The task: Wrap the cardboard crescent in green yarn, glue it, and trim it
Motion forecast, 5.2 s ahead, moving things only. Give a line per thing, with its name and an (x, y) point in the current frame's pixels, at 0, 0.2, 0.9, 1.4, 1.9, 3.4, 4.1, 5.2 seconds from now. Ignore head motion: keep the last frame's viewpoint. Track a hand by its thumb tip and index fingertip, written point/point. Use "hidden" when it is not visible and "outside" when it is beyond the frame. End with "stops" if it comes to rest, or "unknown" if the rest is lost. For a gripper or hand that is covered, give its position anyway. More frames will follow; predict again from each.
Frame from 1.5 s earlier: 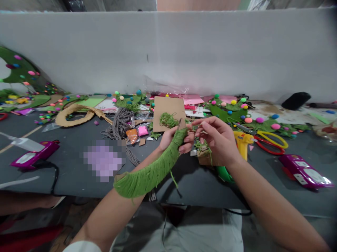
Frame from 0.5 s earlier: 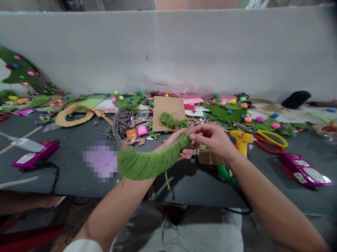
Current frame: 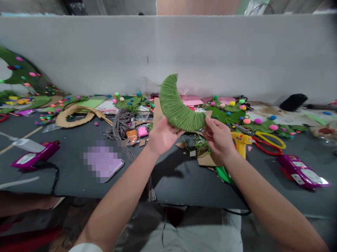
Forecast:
green yarn-wrapped cardboard crescent: (177, 113) (171, 118) (169, 117) (166, 114) (170, 117) (166, 108) stops
yellow hot glue gun: (242, 141) (242, 141) (242, 141) (242, 141) (242, 141) (242, 141) (227, 124) (212, 141)
left hand: (169, 114)/(182, 112) (191, 127)/(191, 124) (182, 122)/(184, 122) (183, 124)/(182, 127) (185, 135)/(182, 131) (187, 127)/(183, 124) stops
right hand: (208, 117)/(212, 129) (204, 120)/(206, 128) (193, 130)/(194, 133) (191, 134)/(190, 136) (195, 133)/(195, 134) (238, 184)/(251, 191) (215, 131)/(217, 135) (201, 146)/(202, 147)

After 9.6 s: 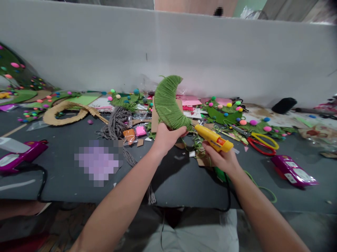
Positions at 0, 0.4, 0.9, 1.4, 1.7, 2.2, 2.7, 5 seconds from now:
yellow hot glue gun: (215, 140) (214, 141) (213, 141) (213, 141) (214, 141) (215, 141) (214, 141) (249, 147)
right hand: (204, 145)/(203, 146) (203, 147)/(202, 147) (203, 148)/(201, 147) (201, 147)/(201, 149) (202, 146)/(201, 148) (203, 147)/(202, 147) (204, 147)/(203, 146) (257, 149)/(257, 155)

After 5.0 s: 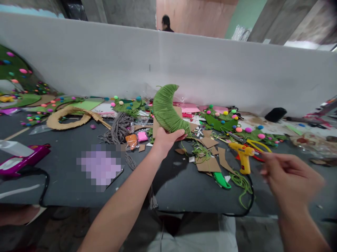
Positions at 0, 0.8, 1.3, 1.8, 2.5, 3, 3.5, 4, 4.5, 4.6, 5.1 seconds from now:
green yarn-wrapped cardboard crescent: (165, 112) (178, 117) stops
left hand: (187, 130)/(183, 128) (192, 140)/(188, 133) (191, 141)/(190, 133) (193, 142)/(190, 134) (192, 142)/(190, 134) stops
right hand: (251, 155)/(252, 161) (199, 135)/(195, 134) (194, 139)/(194, 137) (194, 139)/(195, 138) (194, 139)/(196, 138) (196, 138)/(193, 138) (193, 140)/(193, 140) stops

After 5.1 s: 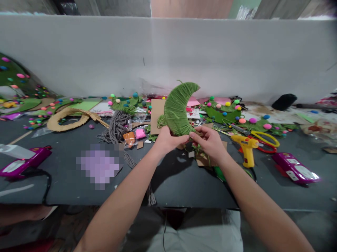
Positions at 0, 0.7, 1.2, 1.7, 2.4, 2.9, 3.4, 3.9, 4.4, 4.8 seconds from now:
left hand: (191, 136)/(188, 130) (191, 137)/(188, 131) (190, 137)/(186, 131) (190, 137)/(187, 131) (190, 137)/(187, 130) (189, 138)/(188, 132) (190, 138)/(188, 132) (179, 121)/(178, 118) (166, 115)/(164, 112) (168, 116)/(168, 114)

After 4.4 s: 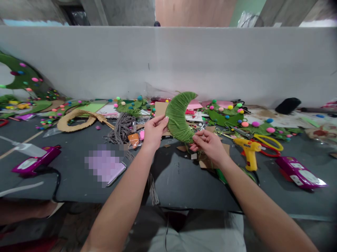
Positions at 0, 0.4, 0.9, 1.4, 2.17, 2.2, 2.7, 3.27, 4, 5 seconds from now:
green yarn-wrapped cardboard crescent: (176, 116) (178, 114) (180, 113) (175, 114) (188, 118) (187, 118) (177, 114) (165, 111) (173, 125) (167, 134)
scissors with red and yellow handles: (261, 142) (261, 142) (261, 142) (261, 142) (259, 140) (258, 140) (272, 109) (205, 122) (202, 127) (199, 131)
left hand: (170, 118)/(168, 115) (172, 119)/(171, 117) (180, 121)/(179, 122) (170, 117)/(169, 116) (177, 125)/(178, 120) (176, 125)/(178, 120) (174, 127)/(174, 119) (169, 125)/(166, 112) (172, 119)/(174, 118) (169, 117)/(168, 117)
right hand: (192, 137)/(195, 138) (194, 135)/(197, 136) (194, 134)/(194, 137) (205, 133)/(202, 131) (263, 147)/(265, 146) (264, 146)/(266, 145) (260, 117)/(272, 118) (204, 130)/(212, 127) (202, 135)/(208, 133) (202, 138)/(204, 133)

